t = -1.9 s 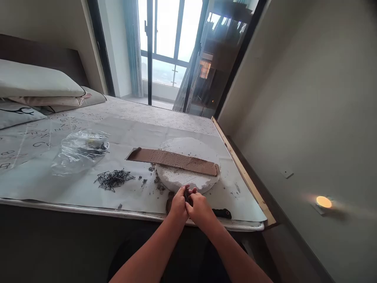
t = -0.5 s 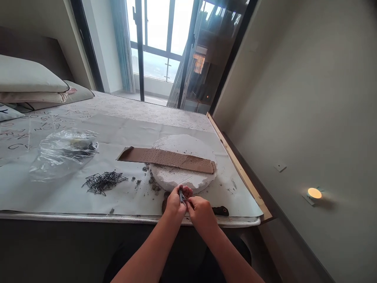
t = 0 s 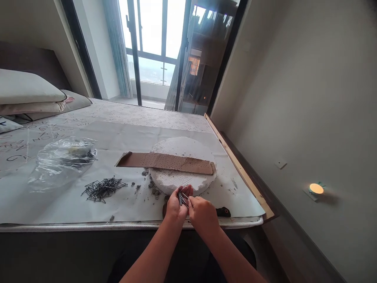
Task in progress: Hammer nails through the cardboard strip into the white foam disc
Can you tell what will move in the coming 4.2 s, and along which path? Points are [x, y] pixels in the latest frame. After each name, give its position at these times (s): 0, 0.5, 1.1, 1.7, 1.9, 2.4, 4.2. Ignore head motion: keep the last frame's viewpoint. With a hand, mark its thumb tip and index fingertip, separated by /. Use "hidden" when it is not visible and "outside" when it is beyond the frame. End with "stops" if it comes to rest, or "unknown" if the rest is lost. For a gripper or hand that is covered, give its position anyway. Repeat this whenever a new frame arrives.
right hand: [191, 202]/[188, 206] [189, 206]/[188, 209] [193, 202]/[191, 206] [185, 201]/[184, 200] [183, 200]/[183, 200] [182, 200]/[182, 199] [185, 204]/[179, 207]

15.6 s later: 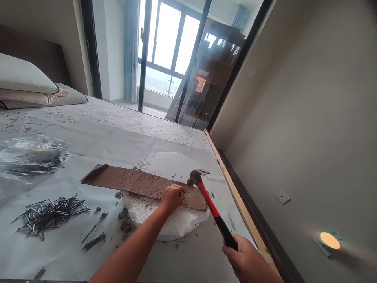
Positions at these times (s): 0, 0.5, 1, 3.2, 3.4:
red and black claw hammer: [214, 212] [218, 207] [213, 213] hidden [213, 278]

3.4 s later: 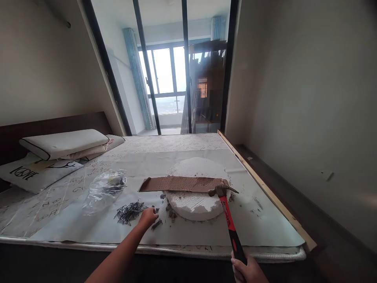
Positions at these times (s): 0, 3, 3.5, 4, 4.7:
red and black claw hammer: [231, 225] hidden [231, 183] stops
left hand: [156, 217]/[156, 218] [209, 183]/[210, 183] stops

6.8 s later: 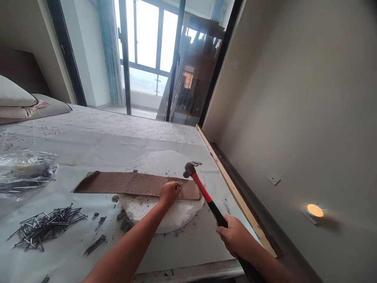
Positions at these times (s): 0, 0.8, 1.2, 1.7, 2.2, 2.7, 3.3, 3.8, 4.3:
red and black claw hammer: [210, 201] [213, 196] [213, 193] [204, 205] [204, 206] [206, 203] [190, 244] [207, 254] [233, 251]
left hand: [181, 186]/[182, 186] [181, 186]/[182, 186] [180, 186]/[182, 187] [180, 187]/[181, 188] [179, 188]/[180, 188] [170, 178]/[172, 180] [96, 273]/[98, 277] [81, 259]/[86, 255] [89, 248]/[90, 251]
right hand: [218, 229]/[220, 229] [219, 227]/[222, 226] [219, 225]/[220, 227] [214, 232]/[216, 230] [214, 234]/[216, 234] [211, 238]/[214, 239] outside outside outside

